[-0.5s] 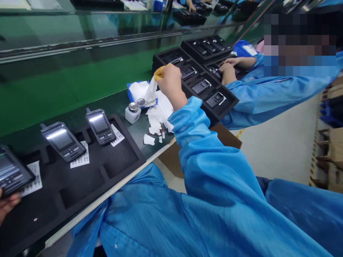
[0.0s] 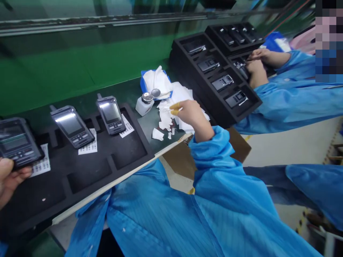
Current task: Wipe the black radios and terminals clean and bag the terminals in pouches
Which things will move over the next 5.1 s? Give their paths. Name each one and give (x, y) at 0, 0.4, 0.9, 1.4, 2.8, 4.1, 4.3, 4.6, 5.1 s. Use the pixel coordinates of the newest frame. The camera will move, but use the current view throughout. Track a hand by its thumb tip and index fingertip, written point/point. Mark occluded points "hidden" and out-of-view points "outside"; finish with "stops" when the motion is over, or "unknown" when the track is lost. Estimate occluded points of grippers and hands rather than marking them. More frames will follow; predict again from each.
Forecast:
black handheld radio terminal: hidden (14, 142) (24, 141) stops
small white cleaning wipe: hidden (164, 127) (177, 106) (150, 96) (113, 124) (112, 124) (109, 128) (72, 117) (66, 127)
right hand: (174, 112)/(170, 109) (168, 129)/(164, 128) (176, 109)/(173, 101) (156, 98)/(151, 96) (117, 121)/(117, 126) (120, 123)/(119, 129) (120, 124)/(112, 129) (79, 113)/(71, 115) (72, 127)/(78, 132)

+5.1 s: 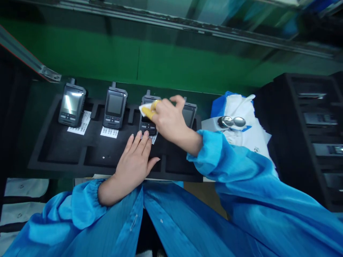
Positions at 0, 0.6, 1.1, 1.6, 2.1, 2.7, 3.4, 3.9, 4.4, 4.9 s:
small white cleaning wipe: (144, 109) (150, 101) (151, 119) (143, 130) (128, 98) (119, 113) (125, 119) (123, 111) (92, 89) (85, 97)
left hand: (157, 156)/(151, 138) (155, 155)/(152, 138) (155, 155)/(151, 140) (152, 156)/(150, 143) (120, 146)/(118, 130) (120, 146)/(118, 130) (120, 146)/(118, 129) (121, 146)/(120, 130) (80, 135)/(75, 122) (84, 137)/(81, 124)
right hand: (151, 112)/(147, 118) (158, 100)/(154, 107) (159, 122)/(150, 123) (152, 134)/(145, 136) (127, 105)/(123, 106) (116, 113)/(120, 119) (124, 126)/(123, 128) (123, 115)/(123, 120) (87, 89)/(79, 89) (77, 101)/(84, 108)

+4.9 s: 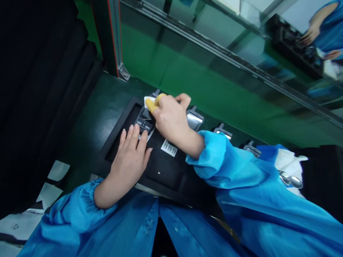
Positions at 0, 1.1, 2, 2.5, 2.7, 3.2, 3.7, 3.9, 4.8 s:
black handheld radio terminal: (251, 151) (251, 151) (251, 151) (251, 151) (251, 151) (251, 151) (251, 151) (251, 151) (256, 167)
small white cleaning wipe: (148, 101) (136, 140) (239, 180) (233, 175) (233, 175) hidden hidden hidden hidden
translucent white pouch with recycling logo: hidden hidden (312, 217) (312, 217) (311, 216) outside outside outside (323, 247)
left hand: (149, 147)/(146, 132) (131, 149)/(141, 137) (142, 144)/(134, 121) unknown
right hand: (154, 108)/(150, 115) (145, 150)/(141, 150) (252, 197)/(242, 189) (310, 210)/(309, 206) (313, 214)/(306, 207) outside (286, 214)/(280, 181) (326, 225)/(304, 211) (286, 150)/(276, 152)

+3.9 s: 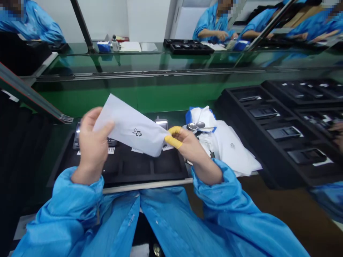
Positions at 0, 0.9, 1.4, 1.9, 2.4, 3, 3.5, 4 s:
black handheld radio terminal: (162, 127) (162, 131) (172, 101) (173, 107) (171, 118) (164, 120) (163, 130) (201, 133)
translucent white pouch with recycling logo: (131, 128) (131, 148) (143, 148) (144, 153) (141, 152) (144, 153) (151, 150) (180, 147)
left hand: (118, 117)/(104, 103) (138, 134)/(134, 140) (152, 137)/(146, 138) (154, 136)/(148, 143) (147, 137)/(138, 153) (155, 145)/(151, 144) (153, 135)/(152, 145) (186, 139)/(174, 140)
right hand: (160, 140)/(163, 140) (162, 114)/(162, 118) (211, 56)/(199, 65) (215, 64)/(206, 72) (192, 83)/(190, 92) (176, 85)/(175, 94) (166, 93)/(166, 107) (226, 101)/(211, 112)

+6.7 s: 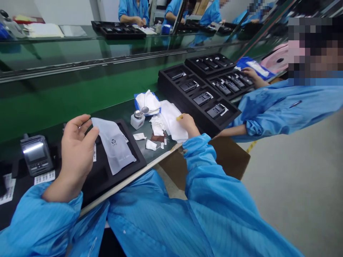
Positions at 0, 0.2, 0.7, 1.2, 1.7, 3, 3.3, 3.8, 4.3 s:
black handheld radio terminal: (71, 136) (71, 136) (71, 136) hidden hidden (85, 144) (63, 133) (72, 128) (77, 132)
translucent white pouch with recycling logo: (173, 120) (176, 117) (123, 146) (61, 166) (47, 160) outside outside (21, 173) hidden
left hand: (99, 127)/(88, 116) (96, 129)/(84, 119) (115, 155)/(103, 123) (44, 149)/(54, 152) (10, 159)/(48, 155) outside outside (17, 157)/outside unknown
right hand: (178, 120)/(177, 120) (183, 112)/(181, 112) (101, 152)/(112, 141) (47, 145)/(72, 131) (23, 147)/(48, 133) (70, 130)/(68, 132) (53, 116)/(52, 115) (60, 105)/(58, 102) (64, 106)/(63, 105)

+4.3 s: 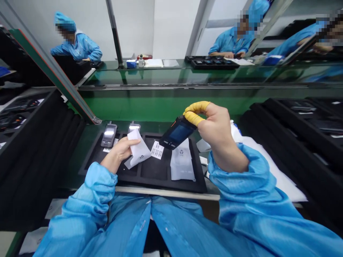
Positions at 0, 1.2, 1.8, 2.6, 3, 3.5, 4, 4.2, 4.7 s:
black handheld radio terminal: (178, 133) (196, 110) (198, 96) (179, 109) (179, 109) (178, 114) (193, 106) (195, 107) (192, 112)
translucent white pouch with recycling logo: hidden (145, 144) (146, 146) (152, 151) (153, 152) (152, 151) (156, 143) (158, 146) (159, 149)
right hand: (184, 114)/(184, 113) (213, 78)/(217, 81) (221, 58)/(226, 57) (202, 79)/(200, 83) (204, 80)/(203, 83) (201, 88)/(199, 88) (223, 80)/(224, 77) (225, 76)/(224, 78) (219, 82)/(217, 85)

